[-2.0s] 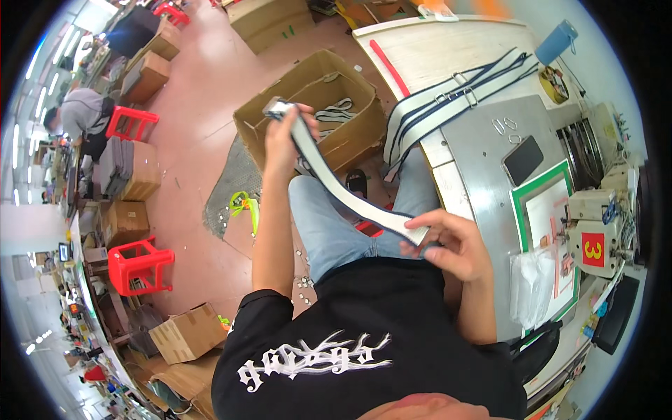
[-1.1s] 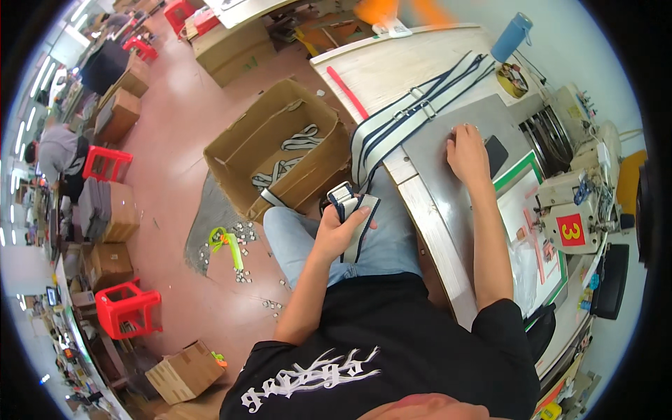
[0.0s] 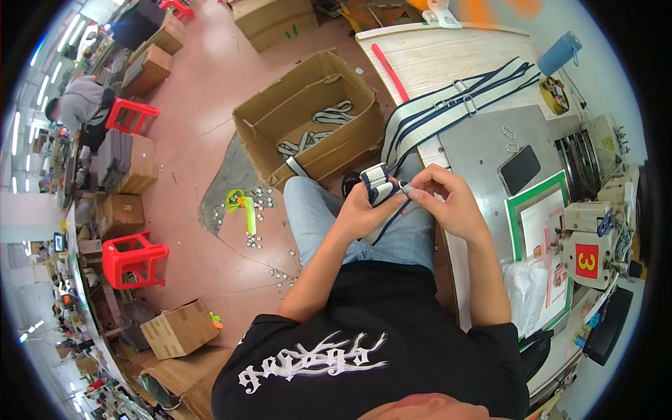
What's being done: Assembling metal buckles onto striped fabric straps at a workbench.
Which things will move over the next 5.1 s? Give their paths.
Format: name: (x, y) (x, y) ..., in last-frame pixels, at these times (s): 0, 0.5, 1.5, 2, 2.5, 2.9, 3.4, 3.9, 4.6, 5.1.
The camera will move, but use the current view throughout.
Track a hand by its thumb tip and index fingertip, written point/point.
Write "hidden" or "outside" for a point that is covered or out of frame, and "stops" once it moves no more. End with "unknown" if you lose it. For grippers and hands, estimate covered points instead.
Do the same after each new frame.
white strap with navy edges: (384, 195) (393, 200) (401, 189) (388, 200) (400, 201) (398, 201) (399, 202) (401, 202) (394, 202) (389, 187)
left hand: (402, 198)/(400, 190) (406, 207)/(401, 196) (389, 195)/(402, 188) (395, 209)/(398, 182) (408, 218)/(406, 183) (411, 222)/(407, 185) (398, 209)/(402, 192) (398, 205)/(402, 193) (398, 206)/(396, 201) (362, 169)/(361, 173)
right hand: (414, 197)/(415, 188) (431, 188)/(430, 178) (415, 189)/(414, 180) (416, 197)/(413, 189) (424, 194)/(423, 179) (420, 204)/(421, 185) (418, 205)/(421, 186) (416, 206)/(419, 188) (413, 208)/(416, 195) (407, 209)/(415, 175)

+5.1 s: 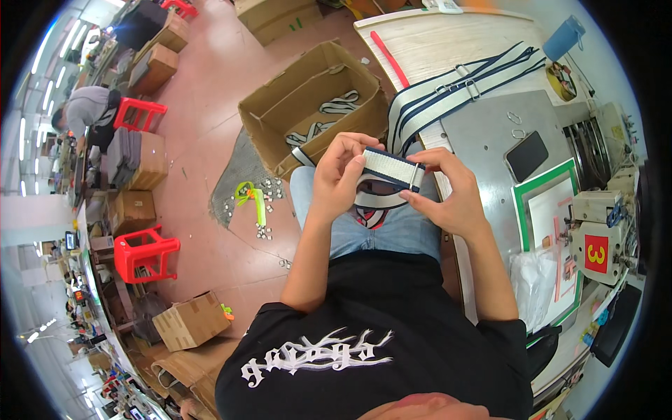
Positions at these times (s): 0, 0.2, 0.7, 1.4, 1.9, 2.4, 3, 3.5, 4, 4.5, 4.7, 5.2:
white strap with navy edges: (388, 173) (389, 171) (376, 146) (285, 148) (275, 194) (347, 192) (338, 180) (278, 178) (275, 178) (313, 174) (326, 166) (330, 146)
left hand: (361, 155)/(361, 160) (368, 151)/(373, 144) (363, 133)/(391, 124) (181, 92)/(188, 88) (165, 156)/(158, 156) (337, 191)/(330, 191) (234, 151)/(238, 166) (248, 167)/(248, 175) (263, 171)/(261, 174) (299, 201)/(303, 154) (307, 185)/(306, 145) (244, 160)/(230, 129)
right hand: (408, 195)/(415, 161) (395, 198)/(408, 168) (369, 170)/(391, 143) (362, 212)/(379, 191) (358, 236)/(366, 208) (352, 210)/(355, 184) (431, 212)/(435, 205) (422, 187)/(422, 179) (301, 193)/(301, 174) (343, 172)/(350, 166) (354, 175)/(361, 169) (438, 174)/(440, 176)

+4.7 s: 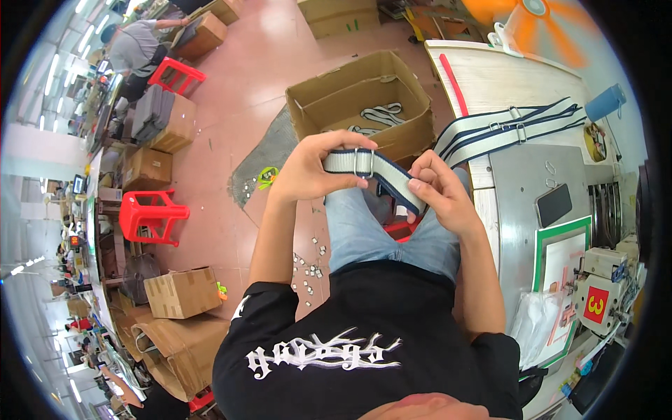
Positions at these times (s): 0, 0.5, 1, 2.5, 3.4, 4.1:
white strap with navy edges: (382, 171) (388, 153) (455, 119) (472, 133) hidden hidden
white strap with navy edges: (340, 155) (340, 155) (340, 155) (345, 163) (357, 165) (384, 191)
left hand: (360, 185)/(370, 146) (297, 145)/(291, 111) (350, 130)/(348, 98) (350, 160)/(349, 156) (289, 111)/(282, 99) (414, 210)/(424, 186)
right hand: (410, 186)/(416, 182) (479, 203)/(480, 205) (553, 140)/(556, 126) (501, 190)/(498, 191) (413, 218)/(414, 210) (433, 187)/(430, 168)

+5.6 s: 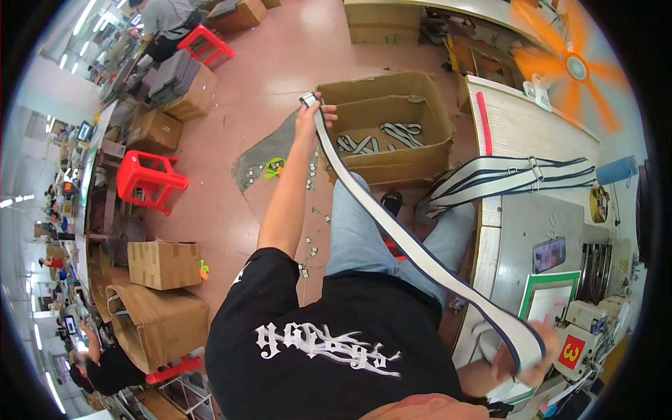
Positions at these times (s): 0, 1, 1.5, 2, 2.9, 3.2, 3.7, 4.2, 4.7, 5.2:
white strap with navy edges: (404, 239) (405, 209) (406, 220) (429, 217) (431, 223) (438, 226) (437, 228) (445, 230) (445, 226) (459, 220)
small metal buckle ring: (551, 233) (551, 233) (551, 233) (551, 233) (515, 221) (471, 222) (452, 234) hidden hidden hidden
left hand: (313, 104)/(316, 95) (355, 101)/(368, 102) (417, 149)/(428, 157) (439, 200)/(439, 199) (442, 220)/(443, 214) (451, 232)/(449, 224) (445, 237)/(450, 224) (436, 233)/(434, 224) (435, 182)/(444, 180) (449, 218)/(466, 205)
right hand: (519, 361)/(510, 361) (429, 299)/(429, 289) (450, 238)/(445, 236) (489, 222)/(488, 221) (514, 224)/(520, 223) (475, 233)/(477, 221) (453, 240)/(456, 238) (518, 238)/(520, 231) (483, 268)/(484, 253) (472, 223)/(474, 222)

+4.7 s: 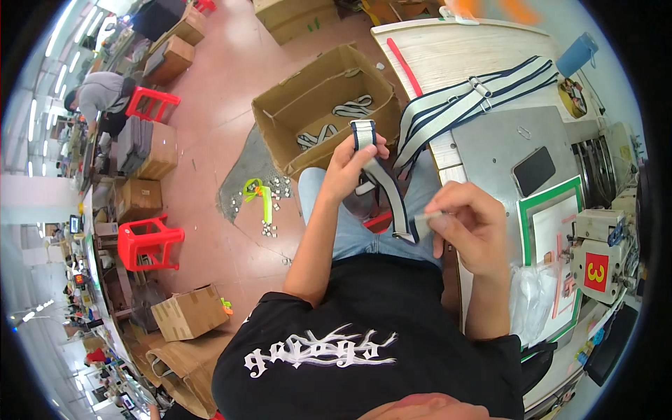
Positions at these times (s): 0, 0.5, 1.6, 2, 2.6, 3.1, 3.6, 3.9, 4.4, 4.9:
white strap with navy edges: (388, 189) (405, 177) (411, 174) (405, 184) (418, 185) (414, 190) (388, 169) (384, 179) (311, 176) (338, 205)
left hand: (372, 147)/(382, 142) (398, 178)/(410, 158) (404, 184)/(415, 168) (398, 192)/(409, 173) (406, 192)/(402, 184) (407, 194)/(406, 183) (359, 162)/(366, 146) (376, 165)/(392, 150) (196, 149)/(205, 138) (247, 171)/(249, 165)
right hand: (435, 220)/(430, 204) (418, 175)/(422, 172) (428, 172)/(426, 159) (419, 185)/(417, 179) (432, 179)/(432, 169) (414, 192)/(419, 176) (410, 197)/(421, 171) (399, 199)/(414, 176) (406, 219)/(416, 194) (374, 226)/(383, 202)

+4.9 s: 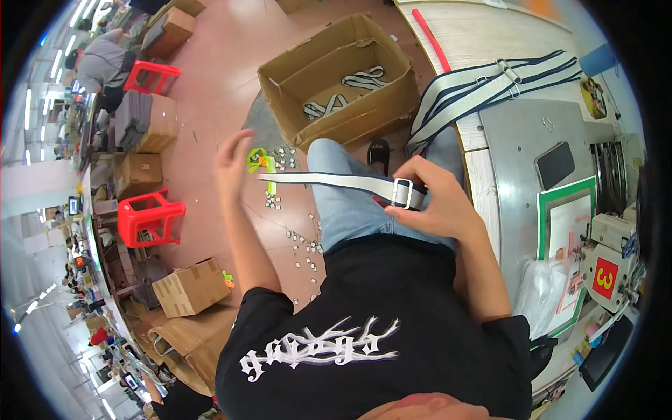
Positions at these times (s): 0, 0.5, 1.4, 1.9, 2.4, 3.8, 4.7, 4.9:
white strap with navy edges: (352, 183) (354, 150) (461, 117) (485, 89) (484, 91) hidden hidden hidden
white strap with navy edges: hidden hidden hidden hidden (331, 97) (370, 115) (319, 98) (303, 109)
small metal buckle ring: (548, 125) (548, 125) (548, 125) (548, 125) (544, 119) hidden (522, 105) (460, 101)
left hand: (249, 145)/(251, 138) (305, 124)/(298, 131) (342, 154)/(337, 151) (415, 124)/(418, 103) (371, 178)/(375, 176) (363, 139)/(367, 135) (306, 115)/(308, 108) (310, 139)/(316, 131)
right hand: (394, 207)/(405, 182) (406, 196)/(410, 170) (565, 96)/(570, 86) (591, 60)/(595, 66) (549, 135)/(554, 123) (551, 148)/(561, 154) (535, 126)/(542, 115) (482, 124)/(482, 109)

